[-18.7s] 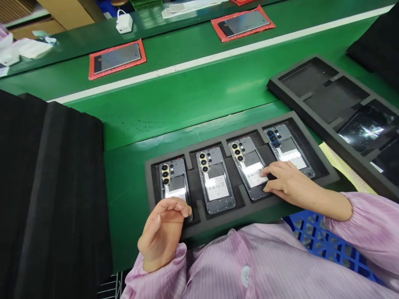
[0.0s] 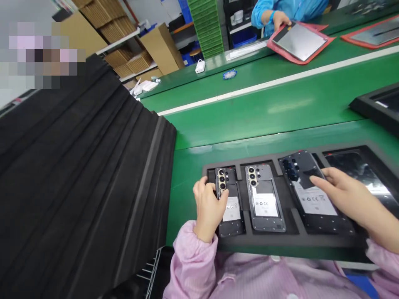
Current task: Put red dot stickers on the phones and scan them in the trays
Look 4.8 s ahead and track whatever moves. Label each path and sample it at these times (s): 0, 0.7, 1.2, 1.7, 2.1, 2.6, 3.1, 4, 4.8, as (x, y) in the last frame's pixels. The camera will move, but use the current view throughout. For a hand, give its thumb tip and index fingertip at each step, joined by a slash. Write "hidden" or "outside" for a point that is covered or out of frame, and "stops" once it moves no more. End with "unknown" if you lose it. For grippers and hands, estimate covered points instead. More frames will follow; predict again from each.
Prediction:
phone with gold camera rings: (229, 201) (258, 198) (260, 202) (309, 272) (307, 266) (274, 199) (266, 192) (270, 196) (302, 266)
phone with gold camera rings: (265, 198) (273, 204) (273, 205) (284, 219) (280, 219) (261, 198) (261, 203) (262, 199) (282, 228)
phone with blue camera rings: (315, 191) (270, 198) (268, 199) (289, 232) (286, 234) (266, 198) (265, 203) (266, 199) (286, 240)
left hand: (220, 190)/(215, 194) (248, 190)/(246, 185) (248, 183)/(243, 177) (299, 289)/(269, 203) (287, 274)/(266, 208) (252, 172)/(247, 164) (256, 164)/(261, 160) (257, 158)/(262, 159) (273, 226)/(268, 218)
right hand: (312, 176)/(317, 179) (271, 185)/(272, 188) (260, 190)/(258, 183) (279, 242)/(283, 210) (277, 224)/(275, 209) (265, 208)/(263, 178) (268, 207)/(261, 184) (277, 206)/(255, 199) (295, 271)/(284, 230)

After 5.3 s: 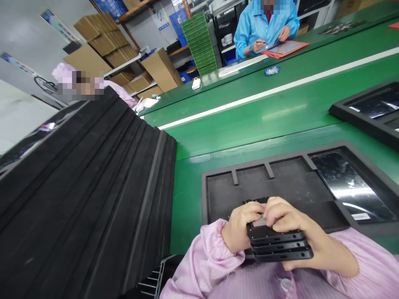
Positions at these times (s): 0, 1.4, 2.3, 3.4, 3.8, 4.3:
phone with gold camera rings: (283, 256) (281, 252) (275, 231) (280, 258) (281, 261) (284, 261)
phone with gold camera rings: (276, 233) (272, 230) (270, 214) (270, 235) stops
phone with blue camera rings: (279, 247) (277, 242) (272, 223) (276, 249) stops
left hand: (266, 229)/(261, 226) (267, 235)/(261, 219) (281, 250)/(262, 210) (267, 238)/(263, 226) (266, 238)/(264, 226) (271, 246)/(265, 225)
right hand: (290, 269)/(276, 234) (284, 263)/(272, 231) (279, 241)/(274, 215) (290, 283)/(278, 236) (291, 284)/(278, 237) (288, 275)/(280, 238)

